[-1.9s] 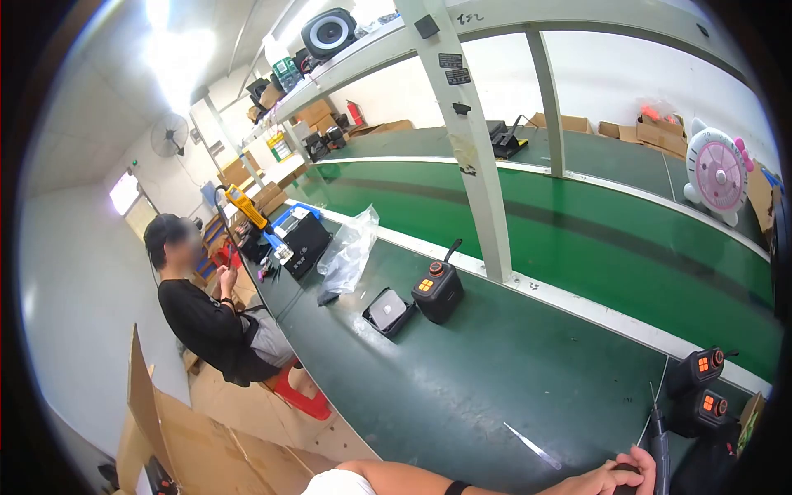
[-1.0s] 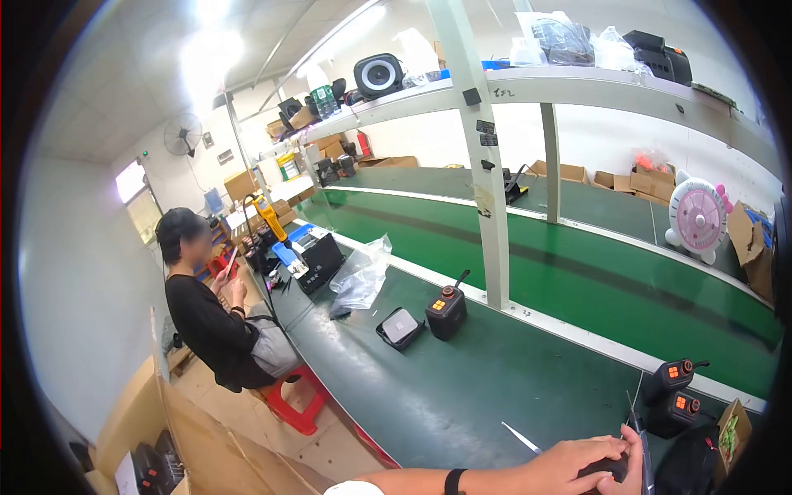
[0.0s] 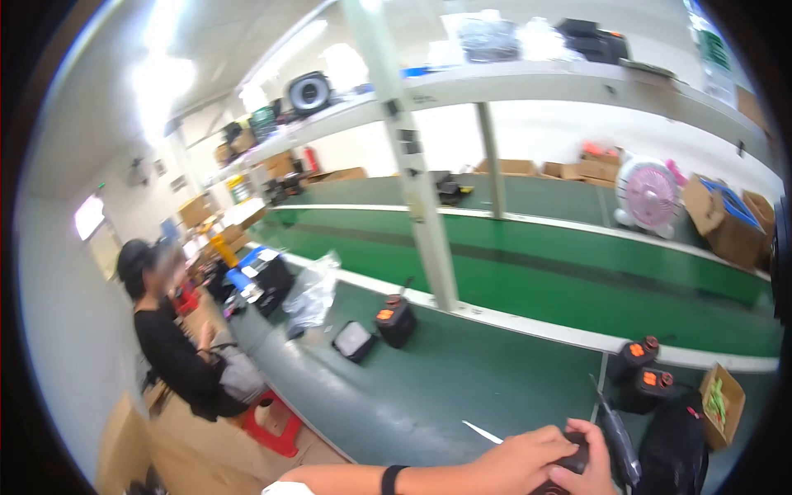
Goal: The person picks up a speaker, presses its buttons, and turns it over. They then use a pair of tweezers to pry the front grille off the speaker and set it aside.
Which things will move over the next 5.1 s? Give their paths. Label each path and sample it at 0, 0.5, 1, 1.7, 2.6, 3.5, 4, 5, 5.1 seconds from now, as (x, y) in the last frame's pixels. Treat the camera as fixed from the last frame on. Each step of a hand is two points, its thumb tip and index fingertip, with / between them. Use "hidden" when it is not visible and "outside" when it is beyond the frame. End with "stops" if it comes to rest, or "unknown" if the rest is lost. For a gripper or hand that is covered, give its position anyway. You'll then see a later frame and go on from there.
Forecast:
black speaker with orange buttons: (566, 465) (563, 469) (581, 457) (582, 463) (567, 463) (573, 455) stops
left hand: (552, 473)/(573, 455) (547, 472)/(568, 454) (578, 437)/(585, 416) (570, 438)/(574, 416) (565, 471)/(573, 432) (565, 465)/(567, 440) (568, 460)/(570, 437) stops
right hand: (547, 470)/(571, 424) (542, 476)/(568, 430) (568, 454)/(574, 424) (566, 467)/(573, 436) outside/(557, 454) outside/(571, 429) (541, 491)/(574, 427) stops

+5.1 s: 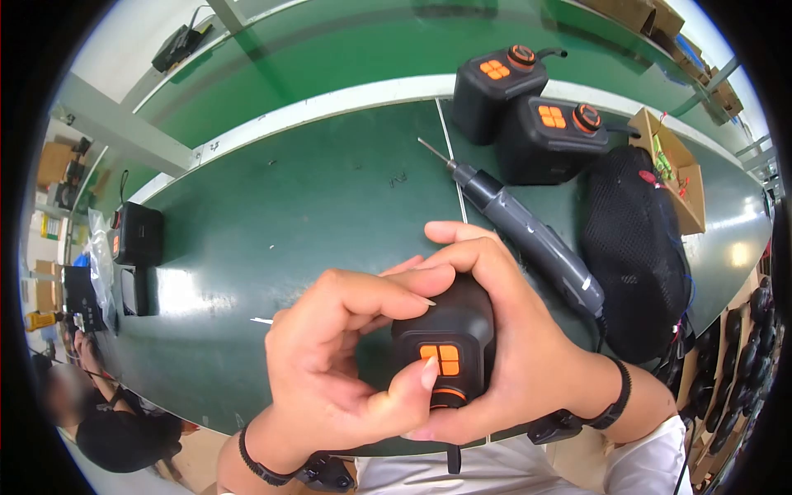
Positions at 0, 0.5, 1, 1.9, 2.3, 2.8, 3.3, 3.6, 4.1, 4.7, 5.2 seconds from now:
black speaker with orange buttons: (445, 337) (451, 364) (442, 321) (462, 385) (460, 383) (463, 379) (464, 388) (460, 386) (372, 292) (229, 181) (229, 181)
black square speaker grille: (551, 165) (551, 165) (551, 165) (551, 165) (551, 165) (551, 165) (551, 165) (551, 165) (551, 165) (551, 165) (540, 178)
left hand: (436, 371)/(407, 304) (430, 428)/(461, 322) (445, 385)/(398, 279) (492, 446)/(404, 380) (497, 440)/(416, 370) (496, 439)/(416, 373) (508, 439)/(413, 392) (497, 439)/(412, 379) (396, 342)/(327, 242) (226, 199)/(167, 164) (357, 296)/(333, 263)
right hand: (421, 422)/(412, 276) (441, 444)/(416, 244) (452, 382)/(442, 273) (461, 453)/(505, 304) (463, 447)/(501, 307) (460, 437)/(507, 305) (458, 450)/(507, 322) (456, 448)/(503, 324) (447, 379)/(479, 278) (551, 186)/(600, 94) (557, 182)/(590, 110)

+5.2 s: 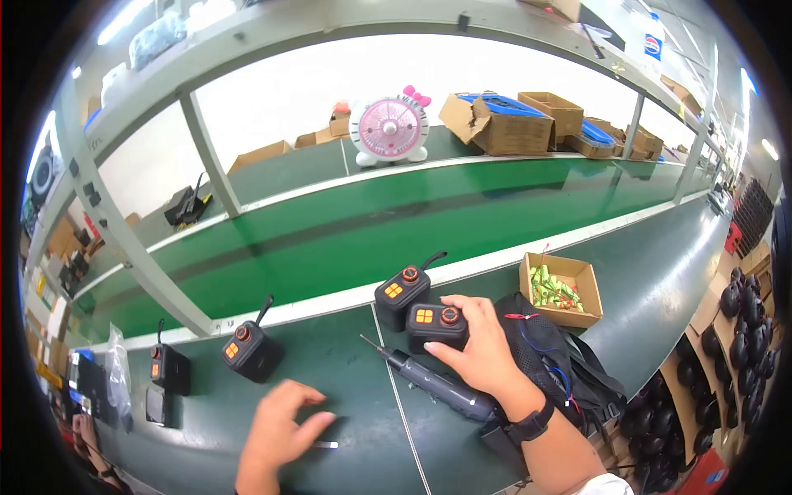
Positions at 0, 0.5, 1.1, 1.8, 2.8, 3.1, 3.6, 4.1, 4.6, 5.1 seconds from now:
black speaker with orange buttons: (437, 328) (496, 286) (409, 404) (607, 453) (389, 447) (393, 448) (396, 421) (394, 422) (402, 411) (402, 411)
gray electric screwdriver: (439, 385) (438, 386) (160, 461) (407, 411) (473, 374) stops
metal tweezers: (321, 444) (321, 444) (321, 444) (321, 444) (321, 446) (319, 352) (272, 403) (368, 446) (375, 452) (386, 450)
black square speaker grille: (434, 343) (480, 297) (408, 411) hidden (390, 448) (395, 447) (397, 413) (395, 421) (407, 412) (407, 411)
left hand: (331, 418)/(318, 402) (453, 403)/(472, 384) (172, 474)/(125, 440) (394, 434)/(389, 391) (294, 456)/(286, 443) (288, 397)/(291, 375) (272, 401)/(264, 387) (333, 437)/(340, 435) (350, 447)/(347, 444) (357, 446)/(356, 441)
right hand: (433, 347)/(448, 299) (489, 298)/(529, 277) (413, 403)/(416, 362) (644, 412)/(565, 444) (376, 445)/(369, 422) (412, 488)/(365, 420) (404, 456)/(384, 385) (402, 452)/(381, 387) (413, 442)/(384, 378) (412, 442)/(381, 379)

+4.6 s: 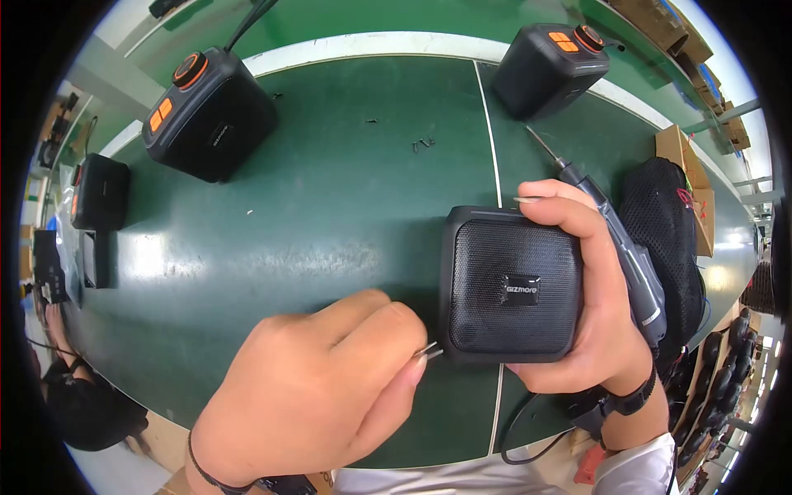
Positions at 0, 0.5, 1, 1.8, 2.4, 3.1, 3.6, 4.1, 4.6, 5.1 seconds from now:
black speaker with orange buttons: (511, 286) (511, 285) (508, 297) (520, 286) (517, 285) (506, 298) (491, 327) (502, 309) stops
metal tweezers: (428, 351) (452, 352) (447, 357) (437, 362) (444, 356) (444, 355) (449, 315) (425, 365) (434, 367) (436, 369)
black square speaker grille: (517, 288) (517, 287) (511, 303) (523, 291) (521, 290) (505, 308) (487, 334) (504, 315) stops
left hand: (401, 363)/(400, 361) (418, 362)/(424, 356) (413, 380)/(407, 362) (409, 359)/(419, 356) (403, 359)/(413, 345) (398, 365)/(411, 346) (406, 320)/(408, 311) (412, 375)/(394, 376) (425, 376)/(407, 373) (424, 364)/(409, 364)
right hand: (519, 355)/(526, 209) (514, 354)/(520, 211) (485, 364)/(517, 229) (498, 354)/(551, 192) (497, 352)/(544, 182) (487, 353)/(532, 194) (473, 382)/(511, 232) (487, 364)/(517, 240) (480, 368)/(514, 238) (478, 364)/(507, 237)

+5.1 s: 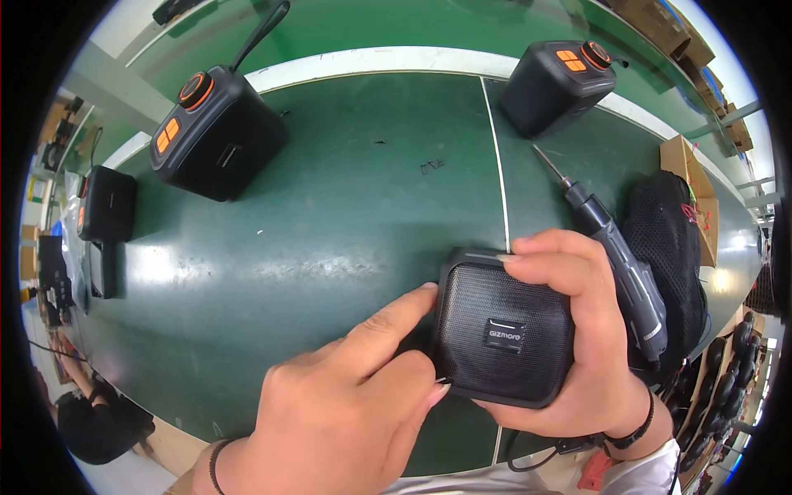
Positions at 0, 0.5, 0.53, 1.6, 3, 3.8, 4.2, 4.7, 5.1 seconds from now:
black speaker with orange buttons: (504, 328) (509, 320) (509, 319) (489, 346) (509, 343) (516, 333) (517, 332) (523, 333) (502, 358)
metal tweezers: (442, 381) (450, 373) (451, 373) (405, 374) (508, 428) (517, 417) (433, 416) (325, 398) (255, 376)
black square speaker grille: (505, 334) (511, 325) (511, 325) (482, 352) (498, 347) (506, 332) (507, 329) (515, 335) (481, 377)
left hand: (432, 383)/(418, 383) (436, 373)/(419, 384) (437, 373)/(419, 384) (403, 381)/(387, 377) (501, 435)/(486, 435) (501, 412)/(487, 418) (503, 410)/(488, 418) (470, 423)/(445, 432) (529, 453)/(495, 289)
right hand: (482, 380)/(513, 266) (493, 373)/(526, 253) (493, 372)/(526, 253) (489, 387)/(510, 282) (503, 398)/(503, 295) (506, 389)/(525, 284) (505, 388)/(533, 275) (500, 385)/(573, 245) (457, 404)/(573, 353)

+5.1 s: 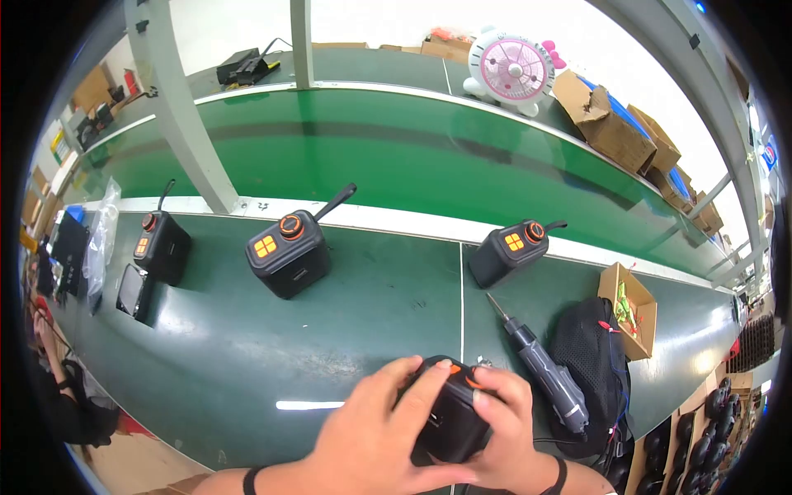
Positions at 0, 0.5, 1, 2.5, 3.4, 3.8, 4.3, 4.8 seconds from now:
black speaker with orange buttons: (450, 411) (470, 391) (456, 416) (449, 402) stops
black speaker with orange buttons: (507, 254) (507, 254) (507, 254) (507, 254) (505, 257) (548, 351) (503, 454) (498, 462)
gray electric screwdriver: (547, 372) (547, 372) (547, 372) (548, 423) (562, 439) stops
metal tweezers: (309, 405) (333, 407) (355, 409) hidden (356, 384) hidden hidden hidden
black square speaker grille: (438, 421) (359, 378) (289, 335) stops
left hand: (467, 465)/(444, 368) (387, 405)/(358, 347) (350, 423)/(334, 401) (432, 442)/(469, 411) (346, 390)/(344, 376) (372, 416)/(390, 413) outside/(457, 402) outside/(429, 394)
right hand: (423, 443)/(475, 392) (446, 429)/(511, 359) (452, 463)/(476, 379) (548, 456)/(579, 386) (511, 290)/(510, 233) (531, 408)/(598, 304) (479, 494)/(590, 415) outside/(583, 405)

